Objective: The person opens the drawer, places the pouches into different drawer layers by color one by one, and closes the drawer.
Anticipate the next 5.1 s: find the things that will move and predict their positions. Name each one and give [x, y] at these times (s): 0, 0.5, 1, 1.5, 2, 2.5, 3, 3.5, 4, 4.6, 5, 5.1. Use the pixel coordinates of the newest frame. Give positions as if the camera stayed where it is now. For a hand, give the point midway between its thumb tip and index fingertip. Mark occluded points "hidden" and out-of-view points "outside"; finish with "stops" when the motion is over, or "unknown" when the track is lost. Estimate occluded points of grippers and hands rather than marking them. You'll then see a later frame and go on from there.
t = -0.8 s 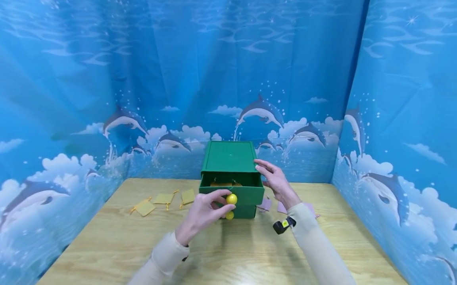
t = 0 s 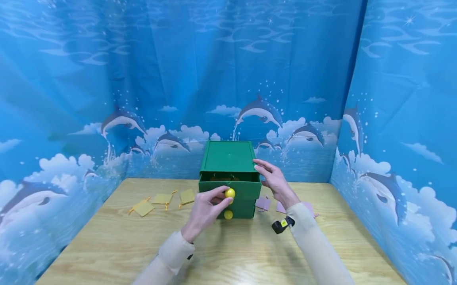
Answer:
left hand: [232, 195] [232, 189] [231, 184] [231, 183] [229, 184] [228, 196] [231, 201] [232, 202] [232, 207] [231, 214] [232, 218] [232, 218]

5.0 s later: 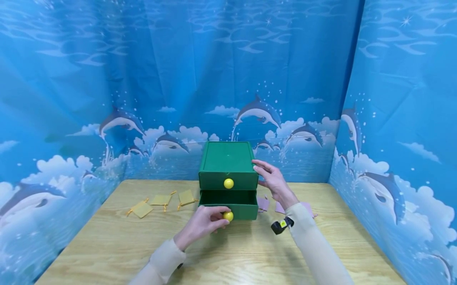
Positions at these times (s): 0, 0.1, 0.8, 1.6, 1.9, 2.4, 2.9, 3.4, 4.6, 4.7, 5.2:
left hand: [231, 218] [231, 219] [230, 223] [229, 223] [224, 220] [213, 209] [201, 197] [195, 192] [183, 196] stops

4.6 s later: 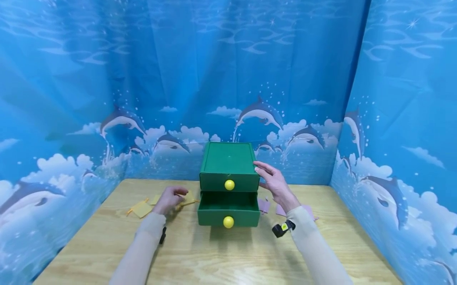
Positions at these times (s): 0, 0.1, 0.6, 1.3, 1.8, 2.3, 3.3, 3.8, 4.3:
yellow drawstring pouch: [188, 198] [188, 198] [188, 198] [189, 200] [188, 202] [187, 198] [183, 183] [182, 178] [182, 173]
left hand: [184, 196] [184, 197] [183, 198] [184, 202] [183, 203] [182, 199] [177, 182] [176, 178] [175, 174]

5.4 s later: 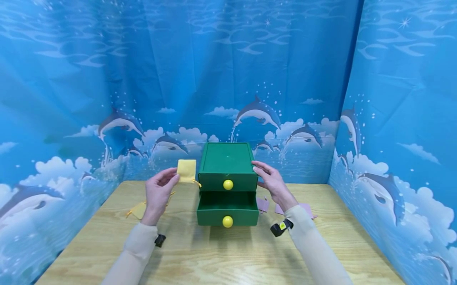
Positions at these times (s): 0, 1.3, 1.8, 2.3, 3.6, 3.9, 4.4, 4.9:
yellow drawstring pouch: [186, 171] [211, 186] [224, 194] [233, 200] [235, 207] stops
left hand: [177, 172] [202, 186] [215, 193] [225, 199] [225, 196] [218, 192] [208, 189] [196, 184]

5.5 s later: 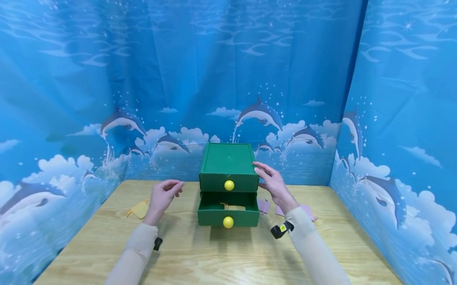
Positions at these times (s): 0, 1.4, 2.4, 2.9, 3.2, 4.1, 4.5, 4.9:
yellow drawstring pouch: [161, 201] [161, 201] [171, 204] [172, 207] [171, 209] [175, 204] [177, 202] [179, 199]
left hand: [182, 183] [168, 193] [172, 204] [173, 206] [175, 206] [178, 195] [179, 192] [180, 189]

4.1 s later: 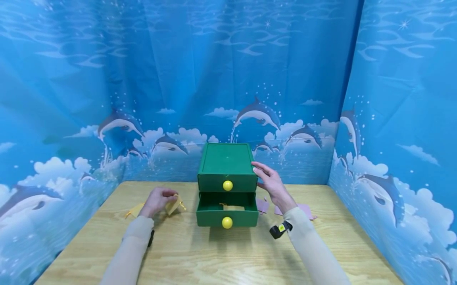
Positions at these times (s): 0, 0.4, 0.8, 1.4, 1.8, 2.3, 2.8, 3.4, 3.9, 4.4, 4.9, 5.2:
yellow drawstring pouch: [173, 205] [175, 203] [177, 200] [178, 197] [181, 193] [183, 189] [187, 187] [199, 191] [210, 195] [217, 199] [219, 203] [219, 205]
left hand: [176, 196] [177, 193] [179, 190] [181, 186] [183, 182] [184, 180] [187, 178] [199, 183] [210, 188] [217, 192] [218, 198] [219, 201]

